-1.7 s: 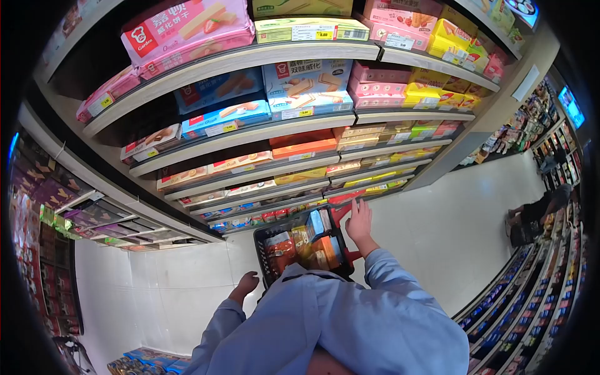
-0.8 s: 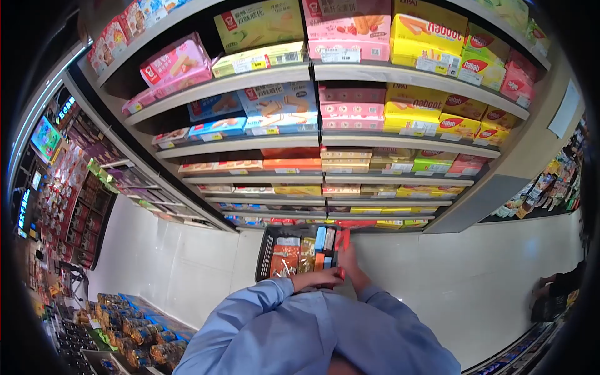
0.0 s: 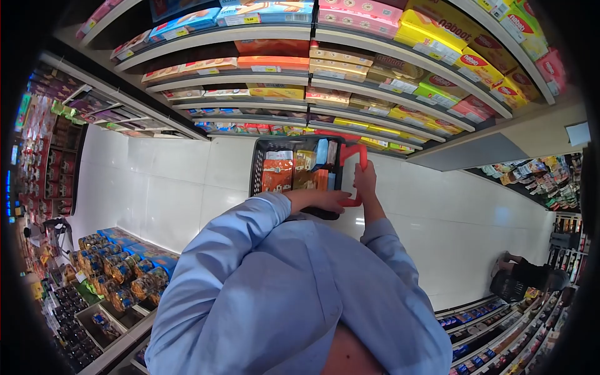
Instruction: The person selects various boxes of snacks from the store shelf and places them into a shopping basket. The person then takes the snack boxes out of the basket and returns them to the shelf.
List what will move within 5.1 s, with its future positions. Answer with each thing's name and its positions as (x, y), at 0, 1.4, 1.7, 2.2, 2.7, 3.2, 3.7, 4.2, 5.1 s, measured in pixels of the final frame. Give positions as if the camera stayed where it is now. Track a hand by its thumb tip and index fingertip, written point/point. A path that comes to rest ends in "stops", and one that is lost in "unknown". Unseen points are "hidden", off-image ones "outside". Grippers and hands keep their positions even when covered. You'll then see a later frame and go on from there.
light blue Garden wafer box: (267, 3) outside outside outside (230, 33) (220, 102) (248, 118) (299, 141) (290, 177)
left hand: (342, 212)/(350, 194) outside outside outside (155, 32)/(163, 27) (143, 115)/(163, 98) (182, 144)/(192, 118) (303, 203)/(304, 156) (286, 189)/(288, 180)
right hand: (358, 164)/(362, 163) outside outside outside (230, 17)/(259, 8) (218, 89)/(225, 79) (270, 152)/(307, 112) (355, 175)/(344, 157) (293, 176)/(298, 169)

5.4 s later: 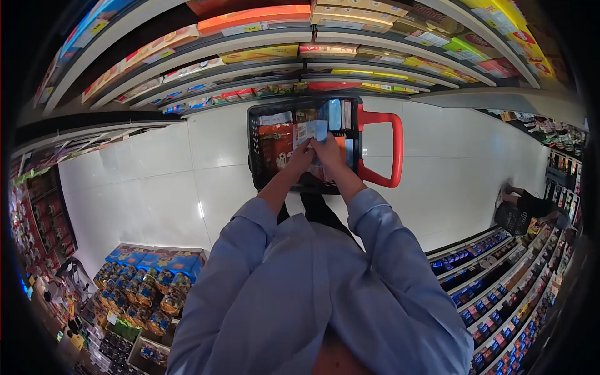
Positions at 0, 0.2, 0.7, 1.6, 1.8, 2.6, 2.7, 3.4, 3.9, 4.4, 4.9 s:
light blue Garden wafer box: (311, 136) (317, 118) stops
left hand: (313, 148)/(312, 140) (319, 126)/(318, 120) (314, 140)/(316, 136) unknown
right hand: (312, 140)/(319, 133) (317, 122)/(325, 119) (321, 136)/(319, 136) unknown

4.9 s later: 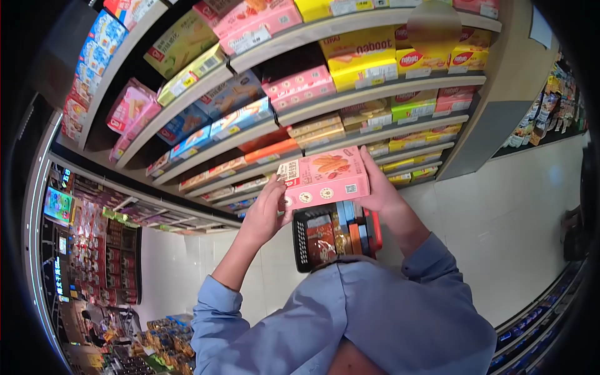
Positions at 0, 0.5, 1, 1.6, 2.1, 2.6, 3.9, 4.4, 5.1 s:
pink Garden biscuit box: (323, 177) (330, 204) (330, 215) (333, 234) (326, 244) (326, 243) (330, 255) stops
left hand: (289, 207)/(283, 185) (286, 235)/(295, 220) (300, 235)/(298, 217) (318, 264)/(320, 248) (329, 261)/(313, 247) (321, 254)/(322, 246) (312, 210)/(312, 203) (293, 100)/(283, 75) (281, 95)/(271, 85)
right hand: (367, 152)/(342, 153) (371, 193)/(352, 177) (372, 204)/(362, 185) (354, 209)/(337, 214) (318, 240)/(313, 243) (319, 247)/(323, 246) (346, 226)/(346, 226) (379, 227)/(374, 226) (333, 89)/(336, 85)

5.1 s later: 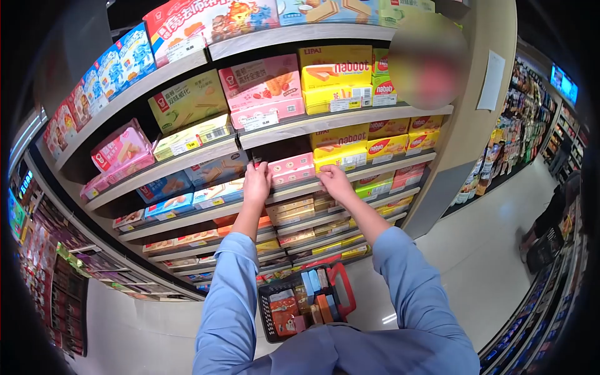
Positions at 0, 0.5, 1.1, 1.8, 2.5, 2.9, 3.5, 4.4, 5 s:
yellow Lipai naboot wafer box: (339, 139) (339, 139) (342, 147) (366, 217) (352, 223) (366, 228) (362, 232) (371, 242) (352, 243)
left hand: (272, 175)/(265, 165) (301, 161)/(290, 148) (331, 156)/(323, 147) (349, 238)/(330, 222) (353, 247)/(325, 225) (392, 274)/(393, 246) (340, 245)/(319, 225) (356, 263)/(330, 236) (346, 258)/(324, 247)
right hand: (319, 174)/(319, 171) (363, 150)/(370, 139) (371, 142)/(373, 132) (404, 212)/(396, 192) (384, 248)/(391, 214) (403, 229)/(392, 217) (406, 224)/(387, 212) (405, 236)/(384, 205) (380, 223)/(366, 223)

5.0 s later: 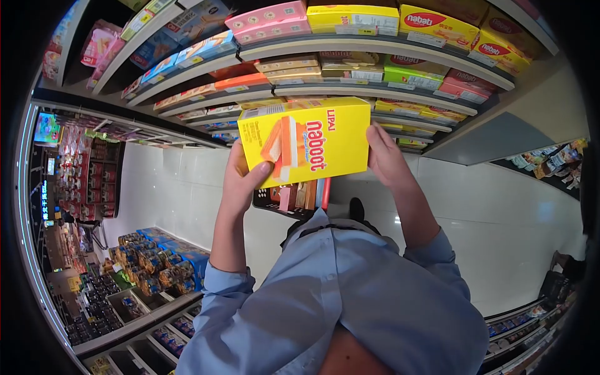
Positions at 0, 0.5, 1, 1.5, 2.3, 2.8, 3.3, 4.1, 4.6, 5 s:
black shopping basket with red handle: (291, 192) (291, 192) (291, 192) (291, 192) (297, 178) (350, 184) (388, 184) (404, 178) stops
yellow Lipai naboot wafer box: (305, 141) (266, 164) (293, 163) (307, 164) (380, 166) stops
left hand: (269, 163)/(259, 136) (257, 168)/(243, 162) (288, 161)/(277, 159) (296, 166)/(291, 159) (278, 201)/(280, 199) (331, 230)/(326, 221) (365, 208)/(361, 199) (364, 151)/(365, 142) outside outside
right hand: (368, 128)/(355, 117) (293, 163)/(300, 158) (280, 167)/(289, 163) (287, 165)/(294, 164) (318, 179)/(325, 174) (378, 177)/(379, 173) (449, 174)/(452, 172) (471, 187)/(476, 186) (481, 79)/(486, 63) (469, 26)/(474, 10)

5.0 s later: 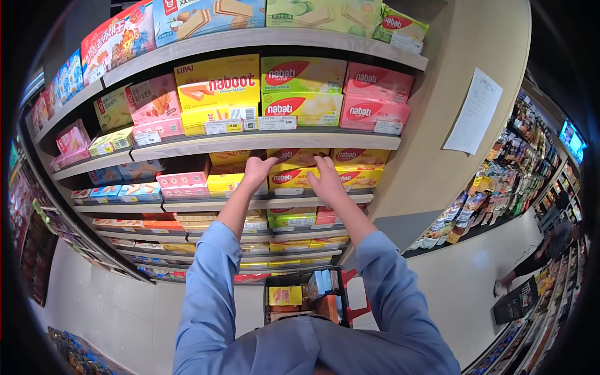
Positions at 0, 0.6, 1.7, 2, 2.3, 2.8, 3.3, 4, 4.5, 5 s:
yellow nabati wafer box: (297, 157) (287, 263) (302, 270) (284, 261) (302, 292) (310, 307) (314, 309) (325, 310) stops
yellow nabati wafer box: (360, 157) (360, 157) (360, 157) (360, 157) (360, 157) (360, 157) (360, 157) (360, 157) (362, 162) (349, 270)
left hand: (275, 159)/(269, 150) (255, 256)/(263, 251) (273, 256)/(276, 250) (280, 267)/(273, 254) (303, 304)/(302, 291) (309, 323)/(311, 318) (310, 328)/(310, 322) (343, 180)/(335, 164) (347, 161)/(340, 162) (320, 267)/(320, 262)
right hand: (311, 173)/(317, 156) (319, 247)/(312, 242) (346, 257)/(318, 261) (324, 259)/(306, 271) (309, 284)/(298, 286) (311, 314)/(312, 313) (316, 318)/(319, 318) (365, 242)/(360, 240) (373, 257)/(366, 256) (376, 263)/(366, 257)

